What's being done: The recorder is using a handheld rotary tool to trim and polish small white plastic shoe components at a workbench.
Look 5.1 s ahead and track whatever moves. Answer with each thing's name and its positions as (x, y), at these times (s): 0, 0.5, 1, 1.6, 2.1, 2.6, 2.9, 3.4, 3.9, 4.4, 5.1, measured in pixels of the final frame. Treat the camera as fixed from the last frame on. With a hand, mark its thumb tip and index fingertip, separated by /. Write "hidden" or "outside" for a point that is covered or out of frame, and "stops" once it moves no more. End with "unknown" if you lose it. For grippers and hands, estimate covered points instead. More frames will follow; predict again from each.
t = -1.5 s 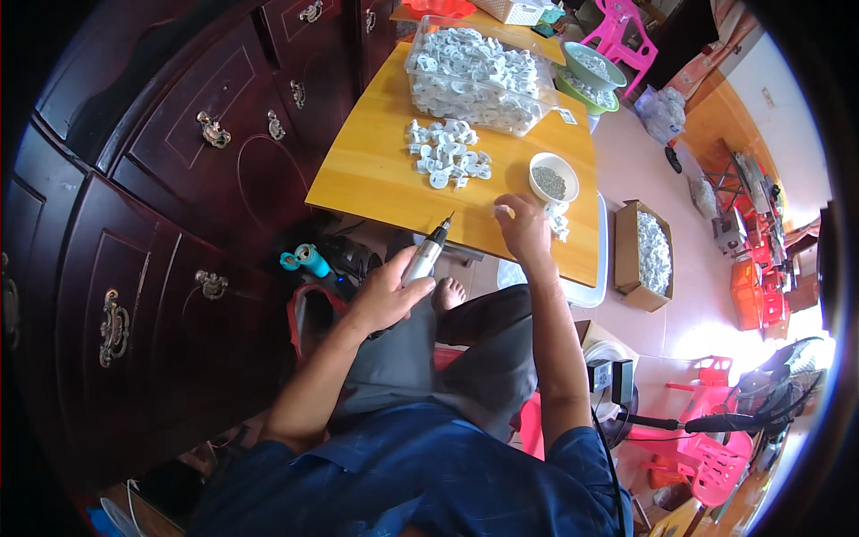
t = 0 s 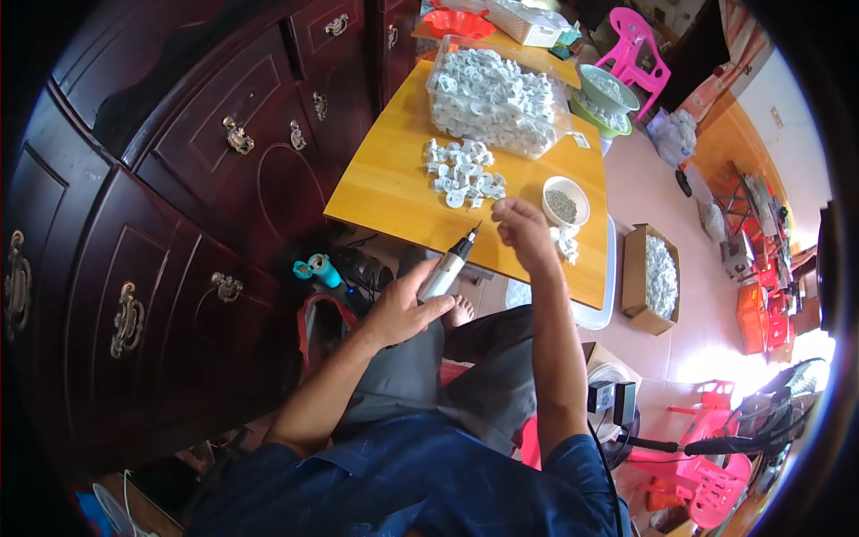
small white plastic part: hidden (474, 201) (474, 201) (474, 201) (478, 199) (489, 223) (479, 227) (475, 229) (474, 232) (471, 233) (515, 234)
left hand: (451, 298)/(446, 260) (451, 300)/(444, 257) (449, 300)/(440, 261) (448, 299)/(437, 256) (444, 291)/(429, 252) (447, 292)/(436, 254) (443, 293)/(433, 259) (447, 297)/(433, 265) (443, 298)/(433, 273) stops
right hand: (497, 207)/(496, 209) (482, 218)/(476, 220) (484, 216)/(479, 220) (482, 214)/(470, 215) (471, 195)/(488, 201) (488, 218)/(487, 207) (473, 225)/(471, 217) (469, 231)/(469, 221) (468, 234)/(469, 223) (466, 235)/(466, 225) (539, 227)/(537, 220)

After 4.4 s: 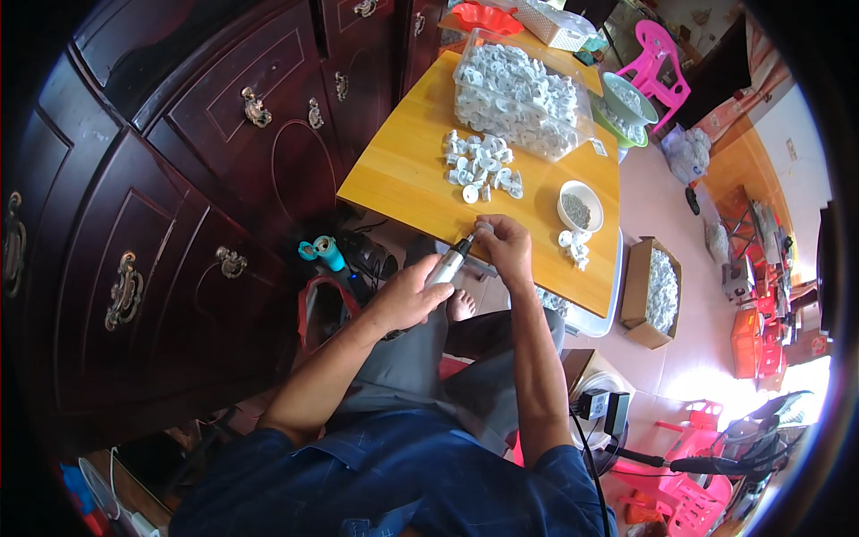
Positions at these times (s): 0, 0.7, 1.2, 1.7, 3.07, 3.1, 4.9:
small white plastic part: (483, 228) (527, 234) (556, 238) stops
right hand: (479, 230)/(479, 220) (552, 230)/(550, 222) (569, 209)/(571, 207) (568, 205)/(573, 204) (493, 213)/(492, 208) (494, 213)/(493, 208) (485, 195)/(493, 187)

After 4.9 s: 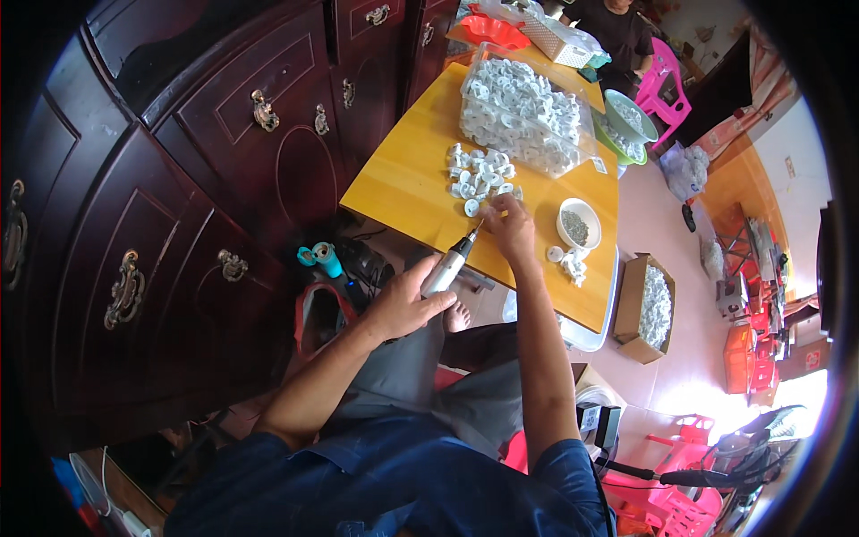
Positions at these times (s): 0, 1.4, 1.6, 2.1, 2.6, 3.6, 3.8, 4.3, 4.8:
small white plastic part: (489, 211) (480, 232) (480, 233) (477, 236) (521, 239) (549, 240) stops
right hand: (486, 209)/(495, 201) (475, 235)/(479, 224) (474, 236)/(477, 225) (471, 238)/(475, 227) (514, 241)/(513, 234) (569, 225)/(570, 224) (570, 223)/(571, 220) (581, 213)/(582, 208) (495, 224)/(494, 222)

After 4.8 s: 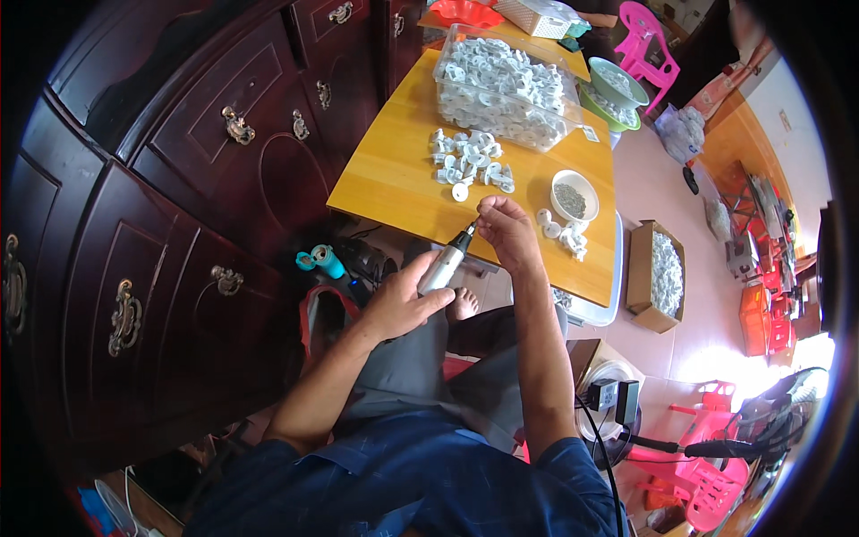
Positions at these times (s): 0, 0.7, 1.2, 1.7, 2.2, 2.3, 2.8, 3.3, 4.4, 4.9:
handheld rotary tool: (444, 266) (447, 265) (447, 267) (447, 266) (437, 255) (429, 252) (426, 251) (432, 257) (438, 258) (443, 261)
small white plastic part: (459, 192) (459, 192) (459, 192) (459, 192) (459, 192) (461, 192) (462, 201) (465, 211) (475, 199) (475, 199)
left hand: (452, 291)/(447, 256) (453, 293)/(445, 259) (454, 294)/(446, 260) (454, 294)/(449, 256) (447, 280)/(439, 247) (441, 275)/(433, 243) (438, 274)/(429, 246) (442, 279)/(432, 251) (446, 282)/(437, 252) (451, 287)/(441, 254)
right hand: (485, 206)/(484, 204) (485, 209)/(484, 203) (485, 212)/(485, 205) (488, 211)/(488, 204) (472, 196)/(470, 190) (463, 196)/(468, 184) (457, 206)/(461, 192) (459, 215)/(462, 201) (486, 207)/(492, 197) (482, 208)/(477, 203)

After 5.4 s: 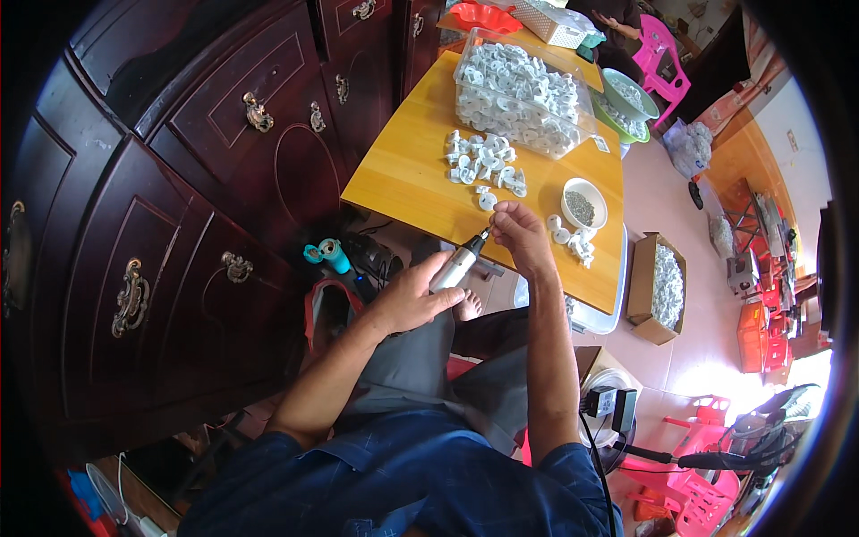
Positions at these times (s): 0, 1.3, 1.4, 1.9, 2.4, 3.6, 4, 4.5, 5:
small white plastic part: (487, 201) (487, 201) (487, 201) (486, 203) (479, 215) (479, 220) (513, 223) (551, 232) (551, 232)
left hand: (463, 291)/(455, 255) (459, 289)/(444, 246) (458, 286)/(441, 243) (450, 282)/(437, 244) (454, 283)/(438, 245) (450, 284)/(443, 256) (454, 279)/(454, 252) stops
right hand: (498, 214)/(495, 208) (500, 204)/(498, 200) (506, 202)/(508, 196) (481, 212)/(484, 199) (476, 217)/(480, 205) (474, 225)/(478, 213) (504, 224)/(506, 217) (582, 196)/(581, 193) (569, 203)/(571, 202)

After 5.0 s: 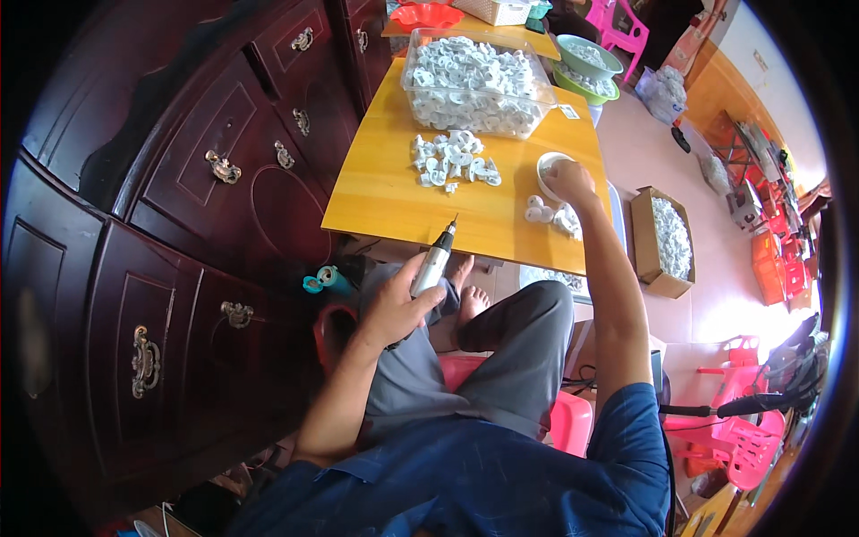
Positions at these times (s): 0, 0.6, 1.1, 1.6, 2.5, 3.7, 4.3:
handheld rotary tool: (432, 266) (440, 267) (452, 271) (447, 268) (424, 254) hidden (432, 267)
small white plastic part: (451, 187) (451, 187) (451, 187) (451, 187) (451, 187) (471, 208) (465, 212)
left hand: (443, 291)/(438, 256) (450, 292)/(443, 258) (461, 299)/(456, 256) (456, 295)/(448, 256) (437, 275)/(425, 244) unknown
right hand: (550, 179)/(552, 178) (563, 160)/(562, 152) (499, 196)/(497, 194) (486, 206)/(485, 202) (449, 182)/(459, 187) (470, 203)/(463, 200) (461, 213)/(458, 203)

